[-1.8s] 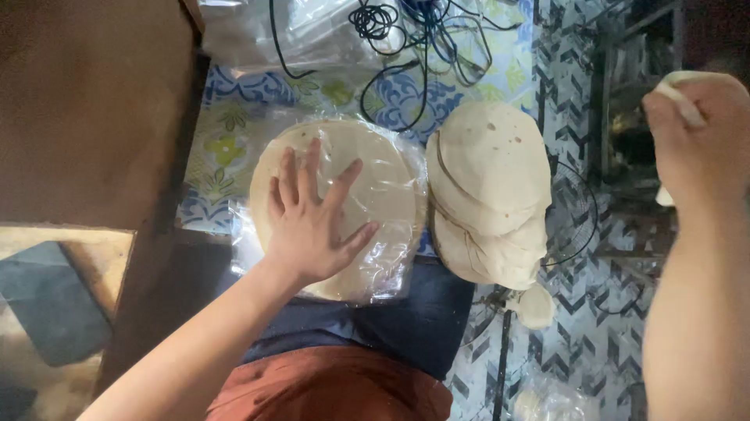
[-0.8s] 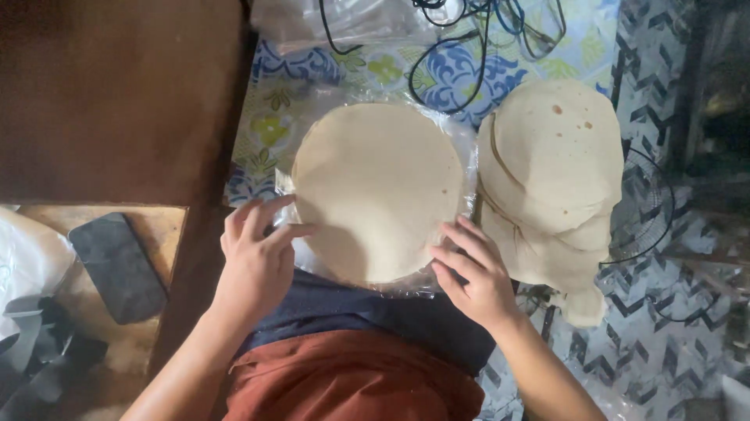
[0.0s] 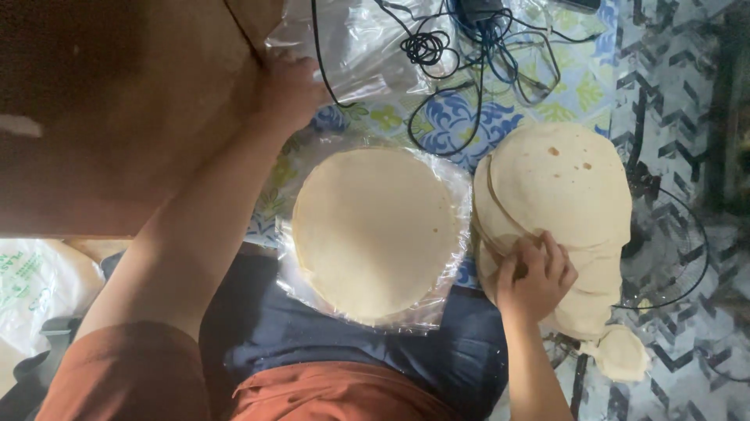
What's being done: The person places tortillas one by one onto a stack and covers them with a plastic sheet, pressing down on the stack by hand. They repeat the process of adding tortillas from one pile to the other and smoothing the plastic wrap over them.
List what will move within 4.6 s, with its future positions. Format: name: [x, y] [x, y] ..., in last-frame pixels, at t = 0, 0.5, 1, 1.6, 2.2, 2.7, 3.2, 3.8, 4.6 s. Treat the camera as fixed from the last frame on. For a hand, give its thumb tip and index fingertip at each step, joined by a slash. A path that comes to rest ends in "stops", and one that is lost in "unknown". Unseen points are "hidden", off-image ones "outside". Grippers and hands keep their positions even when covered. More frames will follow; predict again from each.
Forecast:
clear plastic sheet: hidden hidden hidden [335, 27] [316, 37] [318, 54] [400, 242] [388, 254] [568, 238]
left hand: [317, 78]/[312, 76] [310, 37]/[306, 32] [321, 76]/[326, 56] outside outside outside/[265, 7] [345, 236]/[348, 243] [363, 277]/[361, 268] [241, 84]/[241, 63]
right hand: [515, 256]/[521, 243] [518, 258]/[524, 244] [517, 257]/[522, 243] [521, 259]/[523, 247] [520, 258]/[522, 245] [525, 259]/[527, 247] [484, 313]/[409, 285] [427, 313]/[414, 302] [661, 349]/[635, 371]

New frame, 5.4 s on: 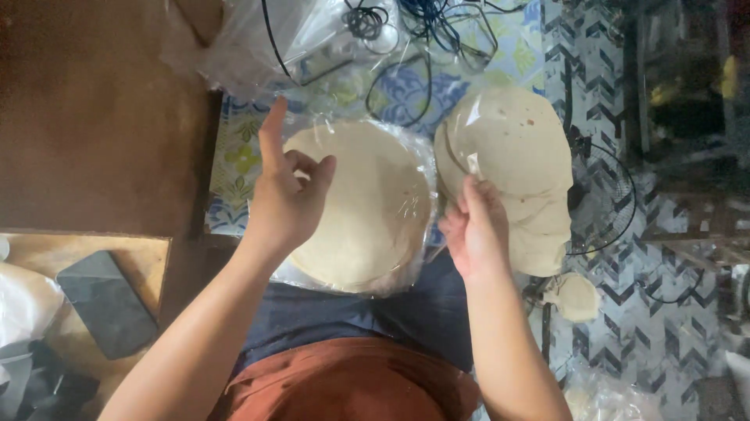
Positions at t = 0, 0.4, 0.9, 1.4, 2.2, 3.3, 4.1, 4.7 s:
tortilla with large holes: [510, 143] [510, 143] [510, 143] [507, 133] [511, 134] hidden [358, 169] [346, 185]
clear plastic sheet: [434, 181] [352, 206] [349, 194] [349, 194] [349, 194] [349, 194] hidden hidden
clear plastic sheet: [217, 53] [217, 53] [216, 113] [206, 119] [207, 115] [212, 99] [212, 99] [230, 65]
left hand: [329, 165]/[273, 101] [287, 211]/[259, 173] [240, 176]/[246, 163] [237, 172]/[243, 170] [241, 173]/[245, 178] [313, 207]/[297, 186] [305, 219]/[322, 197] [278, 140]/[282, 130]
right hand: [473, 181]/[474, 198] [426, 216]/[444, 209] [476, 177]/[481, 160] [480, 165]/[482, 160] [484, 146]/[499, 139] unknown

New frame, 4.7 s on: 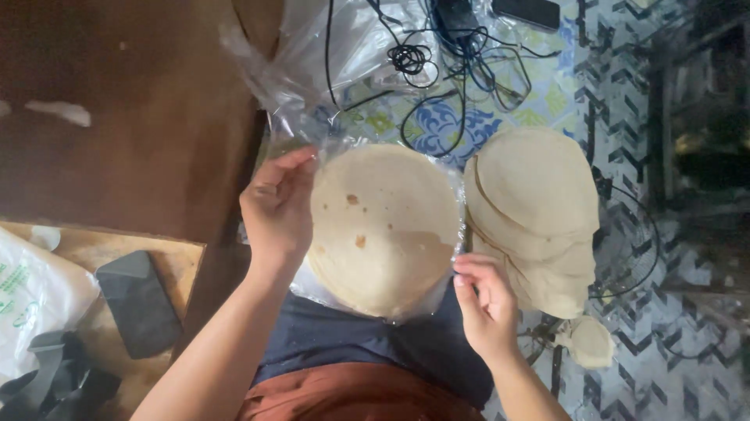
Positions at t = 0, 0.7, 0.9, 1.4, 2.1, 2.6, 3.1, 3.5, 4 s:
clear plastic sheet: [279, 105] [386, 220] [381, 226] [383, 222] [380, 215] [370, 225] stops
left hand: [308, 171]/[311, 161] [337, 253]/[325, 206] [330, 278]/[303, 226] [363, 177]/[362, 154] [335, 169]/[313, 143] [394, 233]/[397, 193] [313, 228]/[300, 188] [394, 233]/[392, 193] [400, 244]/[393, 198]
right hand: [457, 281]/[455, 270] [497, 226]/[501, 198] [453, 249]/[481, 217] [475, 222]/[488, 184] [446, 242]/[465, 222] [397, 236]/[418, 197] [377, 251]/[402, 204] [381, 246]/[403, 202] [486, 203]/[490, 184]

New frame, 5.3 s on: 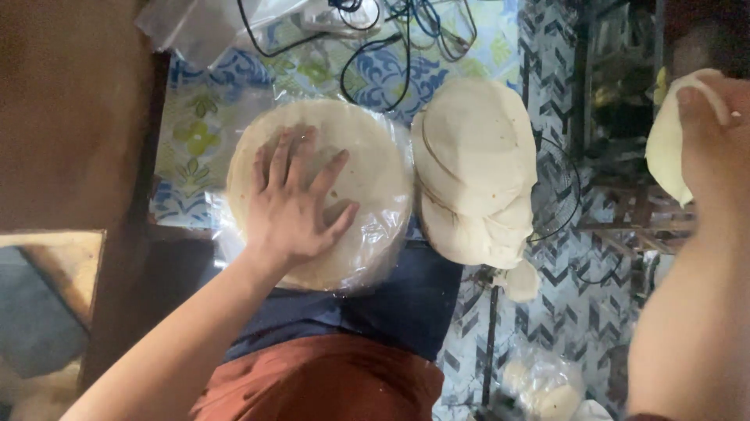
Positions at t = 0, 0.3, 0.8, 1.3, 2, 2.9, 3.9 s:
plain round tortilla: [680, 140] [495, 300] [369, 180] [334, 206] stops
left hand: [354, 212]/[344, 157] [409, 313]/[389, 222] [299, 234]/[322, 212] [220, 152]/[217, 129] [207, 18]/[202, 9] [238, 19]/[217, 2] outside
right hand: [681, 104]/[691, 93] [590, 322]/[585, 303] [481, 224]/[479, 215] [445, 219]/[453, 203] [448, 223]/[454, 205] [444, 226]/[452, 209] [440, 225]/[449, 207]

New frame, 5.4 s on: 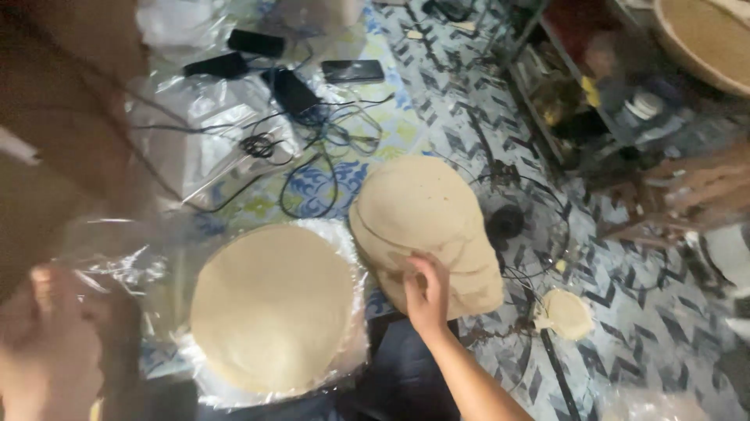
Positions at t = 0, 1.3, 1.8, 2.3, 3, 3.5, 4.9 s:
clear plastic sheet: [129, 275] [400, 239] [296, 283] [285, 290] [274, 304] stops
clear plastic sheet: hidden [135, 286] [146, 259] [146, 259] [69, 133] [143, 163] [143, 163]
left hand: [56, 283]/[101, 312] [263, 248]/[205, 207] [226, 274]/[211, 246] [210, 325]/[211, 307] [126, 192]/[68, 140] [284, 296]/[256, 256] [283, 294]/[258, 256]
right hand: [404, 277]/[406, 263] [450, 242]/[418, 241] [366, 250]/[373, 236] [363, 283]/[377, 257] [258, 342]/[260, 278] [331, 290]/[329, 253] [395, 229]/[394, 222]

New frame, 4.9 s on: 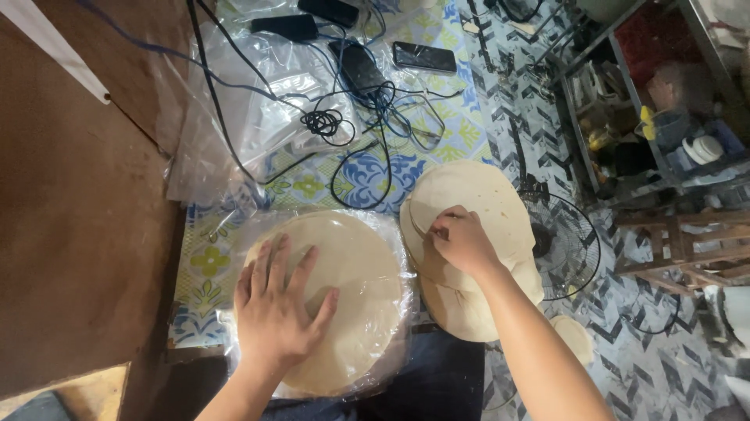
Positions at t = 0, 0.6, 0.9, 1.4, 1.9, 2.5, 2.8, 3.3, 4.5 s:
tortilla with small holes: [471, 213] [473, 215] [474, 219] [585, 148] [434, 412] [312, 300] [310, 293] stops
clear plastic sheet: [211, 123] [211, 123] [211, 123] [211, 123] [211, 123] [211, 123] [211, 123] [324, 263] [320, 288]
left hand: [333, 293]/[311, 249] [333, 294]/[312, 250] [333, 296]/[312, 251] [335, 304]/[313, 256] [353, 416]/[360, 395] [251, 366]/[272, 338] [253, 244]/[243, 211] [324, 279]/[332, 253] [258, 263]/[237, 236]
right hand: [436, 240]/[435, 232] [441, 227]/[442, 226] [446, 216]/[449, 207] [591, 158]/[601, 159] [506, 363]/[499, 348] [387, 347]/[376, 336] [399, 353]/[394, 338] [410, 308]/[414, 276] [417, 232]/[432, 209]

